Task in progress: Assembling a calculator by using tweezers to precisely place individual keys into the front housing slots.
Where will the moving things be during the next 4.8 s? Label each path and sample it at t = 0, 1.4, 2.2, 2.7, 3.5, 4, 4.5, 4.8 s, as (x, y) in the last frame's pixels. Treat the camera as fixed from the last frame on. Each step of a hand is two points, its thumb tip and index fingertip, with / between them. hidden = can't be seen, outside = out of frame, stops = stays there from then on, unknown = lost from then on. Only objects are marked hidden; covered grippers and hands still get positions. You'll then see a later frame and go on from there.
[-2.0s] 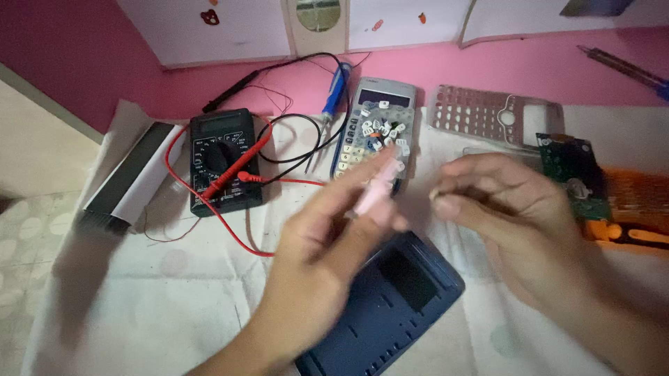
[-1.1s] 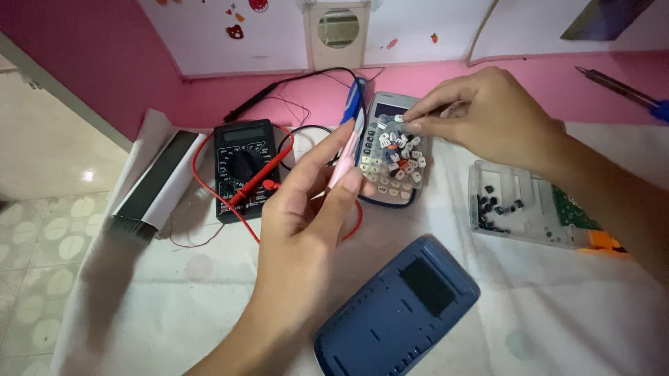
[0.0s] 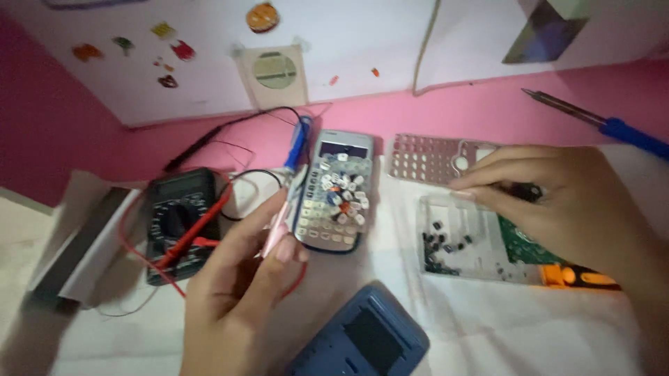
pink-handled tweezers tool: (280, 225) (307, 228) (308, 234) (304, 223) (319, 222) (349, 246) (344, 248) (379, 278)
small dark calculator key: hidden hidden hidden hidden hidden (432, 233) (427, 238) (427, 254)
left hand: (292, 249)/(286, 196) (315, 247)/(311, 198) (319, 254)/(316, 201) (314, 243)/(307, 192) (316, 239)/(323, 198) (356, 271)/(355, 215) (346, 268)/(353, 213) (385, 301)/(391, 242)
right hand: (461, 200)/(452, 190) (393, 170)/(374, 169) (391, 178)/(378, 181) (464, 221)/(448, 219) (468, 242)/(455, 237) (442, 244)/(430, 231) (440, 244)/(426, 235) (431, 272)/(429, 248)

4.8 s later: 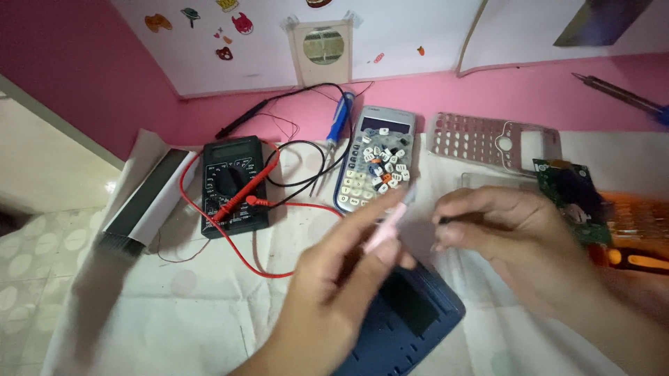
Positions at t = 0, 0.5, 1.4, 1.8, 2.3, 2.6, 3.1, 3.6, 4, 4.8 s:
pink-handled tweezers tool: (389, 226) (412, 253) (415, 260) (391, 228) (389, 232) (411, 252) (417, 257) (417, 260) (395, 242) (423, 267)
small dark calculator key: (443, 220) (435, 243) (443, 245) (447, 228) (440, 220) (435, 244) (436, 247) (441, 249) (435, 224) (446, 255)
left hand: (394, 246)/(403, 192) (416, 269)/(435, 215) (416, 274)/(441, 221) (389, 247)/(412, 199) (394, 252)/(410, 197) (418, 267)/(438, 209) (424, 273)/(442, 213) (425, 277)/(444, 214) (406, 262)/(416, 199) (437, 287)/(450, 224)
right hand: (447, 238)/(445, 214) (437, 254)/(448, 215) (440, 256)/(441, 210) (451, 241)/(443, 207) (453, 228)/(432, 217) (444, 249)/(440, 238) (445, 248)/(439, 231) (450, 244)/(445, 226) (451, 230)/(442, 218) (452, 254)/(447, 219)

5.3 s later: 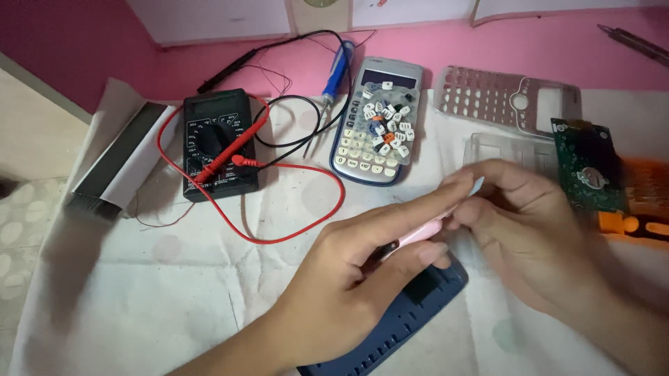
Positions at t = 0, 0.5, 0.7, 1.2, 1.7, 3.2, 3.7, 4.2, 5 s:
pink-handled tweezers tool: (430, 227) (424, 225) (427, 227) (419, 217) (417, 221) (435, 221) (442, 215) (437, 213) (261, 93)
small dark calculator key: (451, 215) (446, 210) (444, 216) (451, 195) (466, 195) (462, 193) (456, 200) (456, 190) (448, 115)
left hand: (442, 253)/(464, 181) (433, 246)/(458, 177) (439, 244)/(465, 177) (428, 237)/(448, 169) (421, 239)/(449, 187) (428, 245)/(448, 174) (434, 240)/(453, 168) (434, 237)/(446, 161) (269, 122)/(252, 44)
right hand: (459, 209)/(451, 180) (453, 204)/(447, 200) (447, 211)/(442, 202) (455, 208)/(449, 181) (449, 203)/(481, 160) (471, 193)/(468, 169) (458, 205)/(455, 193) (469, 190)/(446, 184) (460, 125)/(454, 102)

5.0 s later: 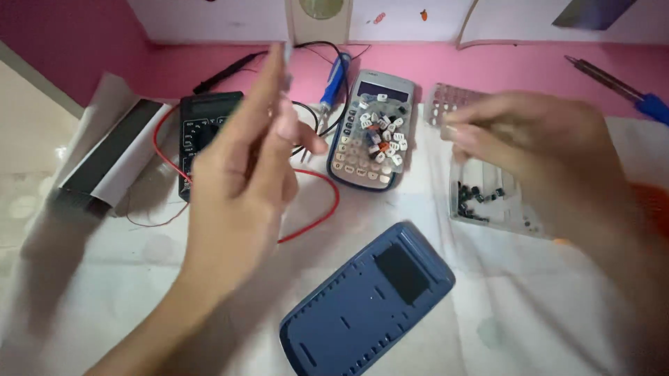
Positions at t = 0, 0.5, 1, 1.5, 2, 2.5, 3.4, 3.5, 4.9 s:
pink-handled tweezers tool: (283, 96) (273, 93) (290, 97) (326, 121) (328, 123) (343, 144) (392, 194) (395, 194) (409, 218)
small dark calculator key: (444, 127) (379, 106) (393, 108) stops
small black calculator key: hidden hidden hidden hidden (466, 179) (481, 182) (451, 188) (446, 191) (432, 217)
left hand: (292, 124)/(275, 50) (277, 114)/(265, 43) (291, 117)/(283, 49) (329, 137)/(319, 73) (330, 144)/(320, 78) (347, 163)/(339, 102) (400, 213)/(409, 142) (401, 214)/(411, 145) (420, 239)/(439, 170)
right hand: (456, 136)/(451, 116) (393, 110)/(379, 108) (422, 96)/(415, 89) (483, 190)/(467, 184) (481, 193)/(474, 181) (492, 193)/(482, 183) (448, 203)/(439, 180) (444, 206)/(435, 184) (426, 233)/(444, 215)

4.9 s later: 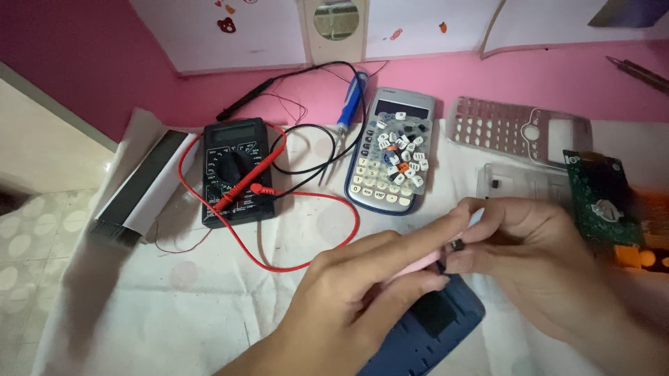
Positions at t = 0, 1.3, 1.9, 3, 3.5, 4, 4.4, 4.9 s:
pink-handled tweezers tool: (426, 258) (419, 245) (428, 264) (432, 263) (432, 261) (404, 238) (405, 236) (432, 262)
small black calculator key: (457, 244) (467, 231) (455, 240) (447, 249) (448, 247) (443, 235) (448, 214) (452, 239)
left hand: (439, 280)/(458, 207) (433, 267)/(443, 196) (446, 287)/(458, 207) (434, 280)/(471, 216) (431, 278)/(465, 218) (419, 255)/(435, 189) (418, 254)/(429, 186) (450, 285)/(464, 204)
right hand: (451, 261)/(470, 243) (465, 250)/(467, 225) (450, 254)/(455, 227) (447, 262)/(429, 194) (448, 261)/(431, 195) (442, 249)/(430, 227) (460, 223)/(446, 206) (452, 255)/(473, 236)

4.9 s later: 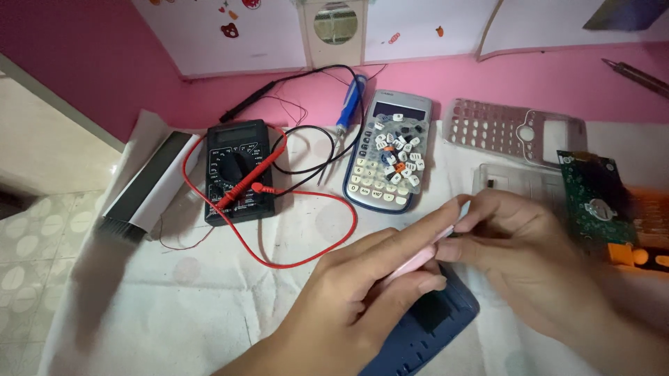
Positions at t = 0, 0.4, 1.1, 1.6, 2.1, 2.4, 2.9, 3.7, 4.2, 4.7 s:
left hand: (436, 279)/(449, 201) (431, 279)/(460, 217) (423, 277)/(462, 218) (425, 278)/(458, 219) (426, 280)/(457, 217) (421, 279)/(457, 223) (424, 276)/(454, 215) (424, 279)/(458, 219) (409, 276)/(454, 220) (414, 278)/(453, 226)
right hand: (443, 252)/(464, 234) (434, 270)/(433, 212) (429, 271)/(425, 200) (433, 263)/(433, 199) (437, 260)/(438, 194) (428, 268)/(429, 207) (434, 262)/(437, 198) (437, 257)/(433, 194) (436, 262)/(437, 203) (436, 261)/(431, 200)

